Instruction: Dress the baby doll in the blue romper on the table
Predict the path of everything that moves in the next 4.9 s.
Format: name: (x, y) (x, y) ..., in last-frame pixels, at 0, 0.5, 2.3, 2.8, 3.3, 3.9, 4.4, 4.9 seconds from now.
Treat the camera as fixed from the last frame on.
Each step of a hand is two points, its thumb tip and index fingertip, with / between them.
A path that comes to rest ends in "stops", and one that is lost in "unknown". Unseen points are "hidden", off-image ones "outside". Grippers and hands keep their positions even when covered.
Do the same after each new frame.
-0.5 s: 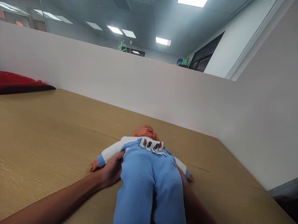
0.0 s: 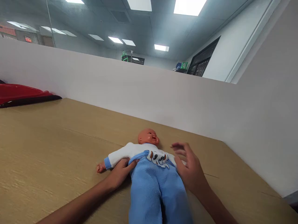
baby doll in white shirt: (154, 164) (150, 163) (151, 172) (152, 174) (152, 175) (152, 173) (152, 169) (154, 172)
blue fleece romper: (156, 185) (152, 179) (145, 188) (145, 189) (145, 190) (146, 189) (143, 187) (146, 195)
left hand: (139, 159)/(137, 166) (138, 166)/(140, 161) (140, 147)/(138, 153) unknown
right hand: (175, 157)/(172, 147) (119, 161)/(120, 152) (147, 149)/(142, 147) (146, 147)/(145, 150) (145, 154)/(143, 151) (159, 157)/(159, 158) unknown

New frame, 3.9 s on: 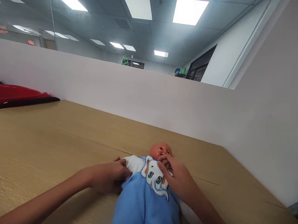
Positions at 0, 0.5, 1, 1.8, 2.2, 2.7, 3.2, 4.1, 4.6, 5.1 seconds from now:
blue fleece romper: (145, 198) (142, 195) (145, 205) (148, 203) (147, 202) (146, 202) (148, 202) (145, 198) (144, 198) (143, 200)
left hand: (121, 185)/(121, 188) (125, 161)/(131, 159) (173, 201)/(172, 194) (184, 197)/(187, 198) (185, 189)/(178, 181) (176, 185)/(176, 180) (171, 173)/(176, 174) (166, 162)/(166, 162) (161, 159)/(164, 157) (161, 161)/(166, 160)

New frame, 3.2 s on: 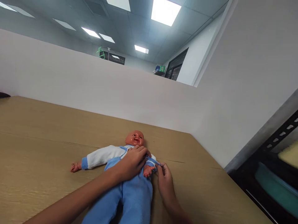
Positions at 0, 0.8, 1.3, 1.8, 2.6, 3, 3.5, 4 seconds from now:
left hand: (145, 159)/(149, 159) (142, 150)/(142, 150) (138, 148)/(140, 147) (138, 150)/(142, 149) (135, 150)/(138, 150) (145, 162)/(144, 161) (147, 171)/(143, 168) (141, 162)/(149, 155)
right hand: (158, 164)/(156, 166) (151, 150)/(151, 154) (144, 150)/(145, 152) unknown

